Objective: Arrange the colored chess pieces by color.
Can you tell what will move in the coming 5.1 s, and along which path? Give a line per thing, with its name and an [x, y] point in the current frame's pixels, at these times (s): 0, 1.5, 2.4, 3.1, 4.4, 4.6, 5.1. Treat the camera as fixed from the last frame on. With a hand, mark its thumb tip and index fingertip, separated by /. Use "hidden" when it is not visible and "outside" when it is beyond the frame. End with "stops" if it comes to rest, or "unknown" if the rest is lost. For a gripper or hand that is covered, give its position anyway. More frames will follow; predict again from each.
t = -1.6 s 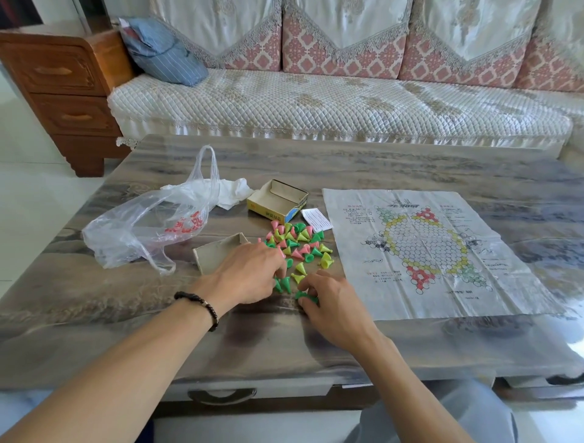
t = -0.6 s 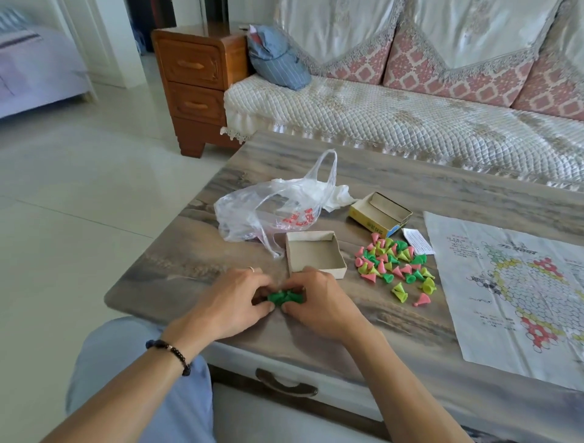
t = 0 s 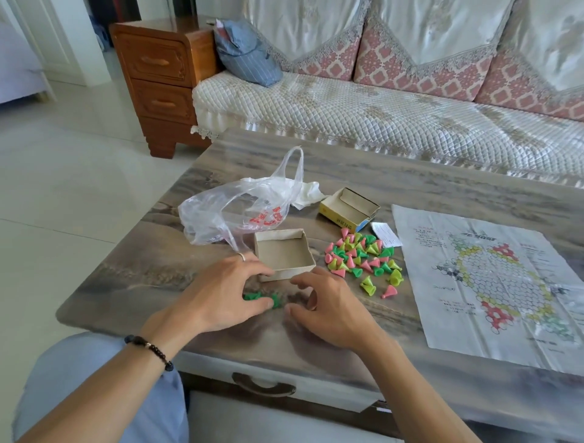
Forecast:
green cone game pieces: [263, 298] [346, 259] [358, 264] [317, 272] [267, 276] stops
left hand: [276, 299]/[278, 270] [338, 250]/[349, 246] [328, 266]/[338, 265] [320, 268]/[325, 260] [299, 290]/[292, 264] [333, 269]/[335, 247] [353, 259]/[361, 246]
right hand: [288, 302]/[288, 275] [355, 265]/[349, 257] [361, 266]/[366, 265] [321, 283]/[321, 279] [323, 284]/[320, 270] [378, 271]/[376, 265] [388, 268]/[386, 260]

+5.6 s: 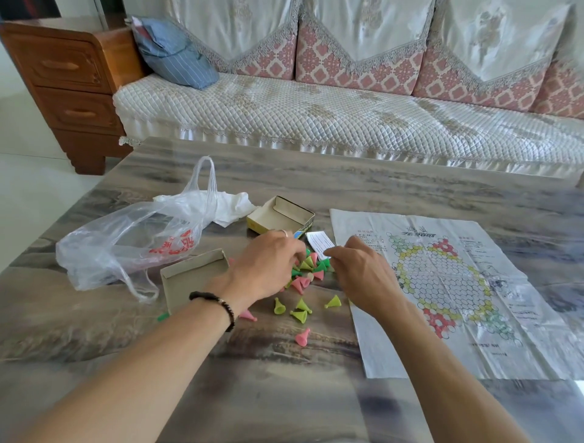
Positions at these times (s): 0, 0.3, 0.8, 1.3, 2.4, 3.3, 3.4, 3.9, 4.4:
green cone game pieces: [163, 317] [163, 317] [163, 317] [304, 266] [203, 344] [207, 351] stops
left hand: [291, 249]/[306, 251] [288, 261]/[297, 261] [288, 261]/[295, 268] [291, 269]/[297, 258] [173, 356]/[181, 340] [222, 316]/[226, 305] [250, 294]/[256, 283] [293, 246]/[313, 232] [296, 238]/[305, 239]
right hand: [333, 253]/[324, 250] [324, 264]/[321, 262] [331, 260]/[324, 253] [322, 268]/[319, 259] [213, 355]/[201, 326] [268, 302]/[266, 285] [305, 282]/[301, 269] [330, 261]/[319, 250] [313, 242]/[307, 245]

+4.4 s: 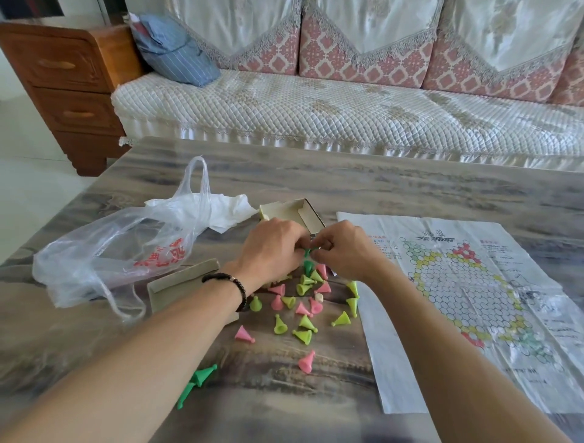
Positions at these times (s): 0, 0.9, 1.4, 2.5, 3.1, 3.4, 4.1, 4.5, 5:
green cone game pieces: [199, 379] [199, 379] [181, 370] [112, 427] stops
pink cone game pieces: [302, 297] [302, 297] [302, 297] [302, 297] [302, 297] [268, 289] [268, 285] [269, 283] [305, 389]
plain cardboard box tray: [186, 290] [186, 290] [186, 290] [186, 290] [166, 313] [140, 321] stops
left hand: [299, 246]/[309, 247] [179, 324]/[190, 315] [134, 395]/[152, 378] [221, 357]/[227, 350] [239, 327]/[252, 330] [225, 295]/[233, 290] [199, 264]/[211, 261] [208, 260]/[216, 265] [296, 379]/[289, 399]
right hand: [317, 251]/[312, 253] [240, 334]/[232, 343] [195, 391]/[196, 375] [277, 360]/[285, 347] [305, 361]/[307, 367] [306, 304]/[297, 301] [253, 274]/[245, 278] [273, 277]/[266, 287] [324, 382]/[317, 394]

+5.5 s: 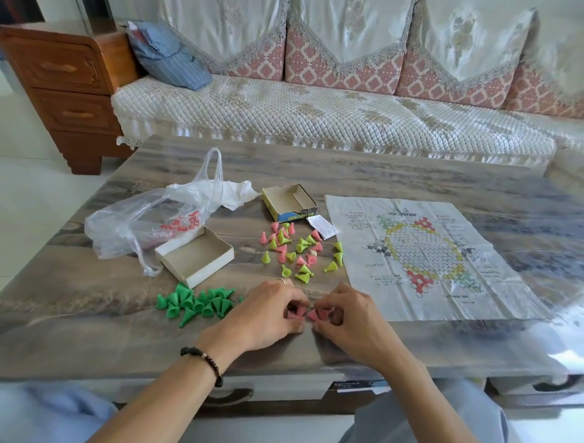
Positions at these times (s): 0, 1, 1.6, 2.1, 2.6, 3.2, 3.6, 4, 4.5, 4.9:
pink cone game pieces: [309, 313] [308, 316] [308, 316] [308, 316] [308, 316] [316, 314] [321, 315] [315, 313] stops
left hand: [309, 320]/[313, 302] [286, 248]/[287, 239] [287, 250]/[291, 249] [279, 245]/[287, 243] [301, 265]/[306, 260] [317, 296]/[329, 284] [320, 299]/[327, 288] [310, 284]/[313, 272] [270, 233]/[273, 219] [267, 235]/[274, 236]
right hand: [312, 319]/[309, 302] [304, 251]/[303, 244] [309, 256]/[300, 259] [313, 252]/[303, 258] [321, 253]/[315, 260] [330, 313]/[329, 296] [325, 318]/[321, 296] [332, 295]/[329, 272] [320, 236]/[318, 232] [318, 243]/[313, 245]

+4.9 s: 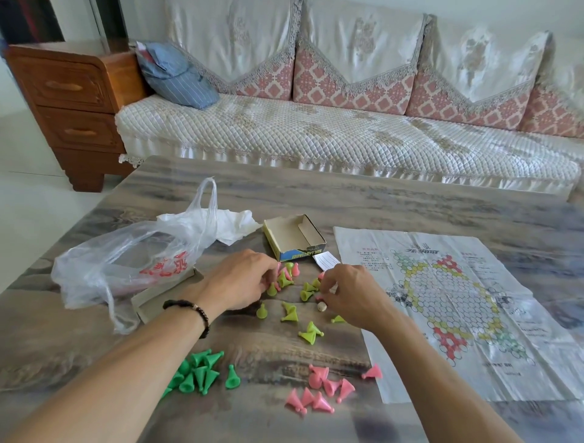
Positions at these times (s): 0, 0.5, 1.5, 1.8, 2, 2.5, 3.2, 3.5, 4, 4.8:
left hand: [266, 280]/[274, 281] [271, 260]/[279, 251] [328, 317]/[329, 323] [350, 354]/[351, 357] [351, 355]/[352, 354] [344, 363]/[355, 350] [325, 337]/[329, 323] [276, 281]/[281, 275] [270, 283]/[285, 285] [299, 330]/[302, 327]
right hand: [326, 291]/[321, 292] [325, 271]/[314, 261] [354, 330]/[355, 332] [366, 399]/[368, 399] [361, 396]/[367, 384] [350, 396]/[353, 355] [355, 332]/[352, 315] [329, 285]/[320, 271] [303, 275]/[282, 276] [344, 327]/[336, 329]

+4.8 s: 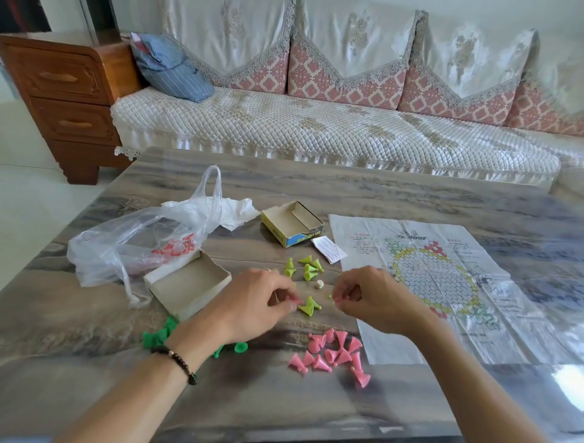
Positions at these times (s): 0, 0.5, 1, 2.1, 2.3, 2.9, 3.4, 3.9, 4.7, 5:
green cone game pieces: [164, 337] [164, 337] [164, 337] [164, 337] [164, 337] [164, 337] [164, 337] [190, 341] [189, 341] [181, 340]
yellow-green cone game pieces: [307, 280] [307, 280] [307, 280] [292, 279] [299, 276] [298, 268] [291, 269] stops
left hand: [301, 301]/[303, 299] [299, 330]/[313, 321] [293, 310]/[300, 286] [296, 295]/[278, 265] [306, 301]/[279, 262] [300, 284]/[285, 253] [267, 287]/[260, 254] [191, 364]/[171, 315] [196, 345]/[183, 338] [192, 329]/[171, 338]
right hand: [341, 299]/[333, 301] [366, 325]/[346, 331] [350, 298]/[349, 268] [308, 275]/[303, 264] [327, 260]/[325, 257] [321, 262]/[306, 250] [301, 275]/[297, 257] [199, 360]/[199, 314] [207, 330]/[212, 325] [207, 323]/[224, 334]

